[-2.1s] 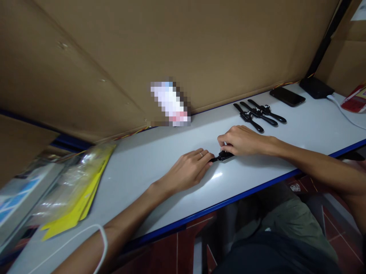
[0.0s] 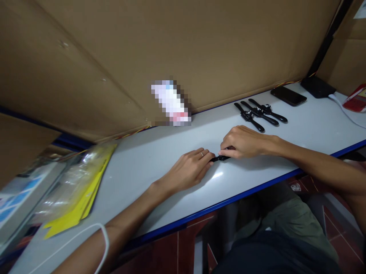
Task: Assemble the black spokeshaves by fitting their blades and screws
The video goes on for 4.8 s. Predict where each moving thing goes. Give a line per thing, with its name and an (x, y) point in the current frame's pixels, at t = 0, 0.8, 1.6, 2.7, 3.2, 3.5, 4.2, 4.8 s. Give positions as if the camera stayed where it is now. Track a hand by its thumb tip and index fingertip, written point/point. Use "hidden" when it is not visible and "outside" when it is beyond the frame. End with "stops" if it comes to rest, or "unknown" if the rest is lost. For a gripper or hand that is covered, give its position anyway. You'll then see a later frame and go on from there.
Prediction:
right hand: (221, 152)/(234, 157) (221, 152)/(234, 156) (222, 151)/(235, 154) (221, 150)/(234, 154) (222, 151)/(236, 155) (222, 152)/(236, 155) (222, 153)/(224, 152) (221, 158)/(222, 154)

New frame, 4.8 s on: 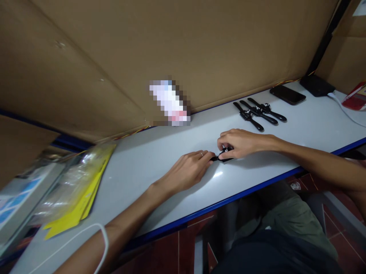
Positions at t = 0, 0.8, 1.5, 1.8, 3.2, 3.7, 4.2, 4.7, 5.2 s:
left hand: (210, 162)/(214, 160) (210, 161)/(214, 158) (209, 161)/(215, 154) (208, 162)/(214, 157) (208, 161)/(215, 153) (208, 162)/(216, 154) (209, 161)/(216, 150) stops
right hand: (220, 157)/(222, 153) (230, 145)/(224, 148) (240, 151)/(232, 152) (240, 152)/(236, 151) (240, 149)/(239, 151) (240, 149)/(238, 151) (239, 149)/(238, 152) (239, 149)/(234, 152) (239, 150)/(235, 152)

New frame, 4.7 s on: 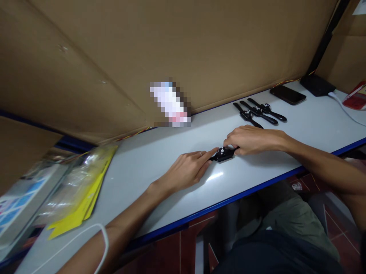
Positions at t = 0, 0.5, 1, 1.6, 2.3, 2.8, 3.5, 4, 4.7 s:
left hand: (209, 161)/(218, 148) (209, 162)/(218, 148) (209, 161)/(218, 149) (209, 161)/(217, 149) (208, 162)/(216, 153) stops
right hand: (239, 149)/(234, 153) (239, 150)/(235, 153) (240, 150)/(236, 153) (239, 150)/(235, 153) (239, 149)/(238, 153) (232, 148)/(228, 147) (222, 152)/(225, 150) (222, 152)/(223, 149) (222, 152)/(222, 149)

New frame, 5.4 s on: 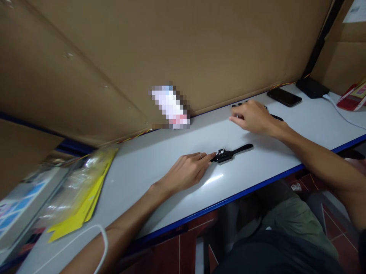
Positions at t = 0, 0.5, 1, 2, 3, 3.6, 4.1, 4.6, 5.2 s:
black spokeshave: (224, 156) (218, 149) (203, 138) (219, 150) (233, 125) (234, 118) stops
black spokeshave: (265, 110) (265, 110) (265, 110) (265, 110) hidden (266, 111) (266, 109) (265, 100) (230, 137)
left hand: (208, 163)/(215, 156) (204, 156)/(208, 150) (195, 147)/(197, 142) (214, 160)/(215, 142) (237, 131)/(230, 120) (230, 133)/(226, 119) (213, 135)/(213, 131) (214, 134)/(216, 131) (224, 147)/(224, 135)
right hand: (231, 118)/(235, 122) (262, 98)/(261, 101) unknown

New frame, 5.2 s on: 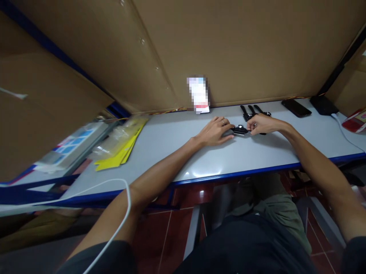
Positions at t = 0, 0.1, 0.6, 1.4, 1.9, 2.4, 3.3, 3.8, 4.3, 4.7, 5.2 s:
black spokeshave: (241, 130) (240, 132) (238, 132) (236, 132) (234, 133) (231, 130) (230, 132) (232, 134) stops
left hand: (234, 136)/(236, 127) (233, 137)/(234, 130) stops
right hand: (253, 134)/(251, 133) (252, 135)/(250, 135) (248, 135)/(246, 134) (247, 132)/(242, 132) (232, 129)/(239, 132) (231, 130)/(236, 129) (234, 131)/(232, 129) (239, 129)/(234, 134) (237, 126)/(233, 130) (239, 127)/(232, 130) (242, 127)/(236, 131)

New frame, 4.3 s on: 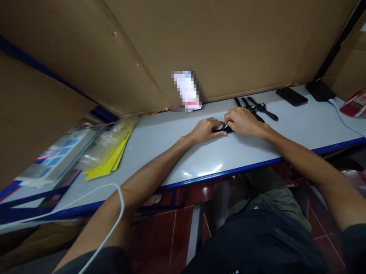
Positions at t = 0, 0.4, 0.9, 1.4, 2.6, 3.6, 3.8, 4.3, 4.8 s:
left hand: (227, 134)/(225, 127) (227, 134)/(225, 127) (227, 134)/(225, 126) (227, 134)/(225, 127) (229, 132)/(226, 128) (230, 133)/(227, 128) (232, 136)/(228, 131) (228, 141)/(227, 132) (226, 139)/(227, 130)
right hand: (231, 121)/(227, 125) (232, 122)/(226, 126) (235, 122)/(230, 126) (232, 123)/(228, 127) (228, 128)/(230, 129) (231, 125)/(226, 129) (228, 130)/(229, 134) (234, 132)/(224, 133) (235, 131)/(224, 133)

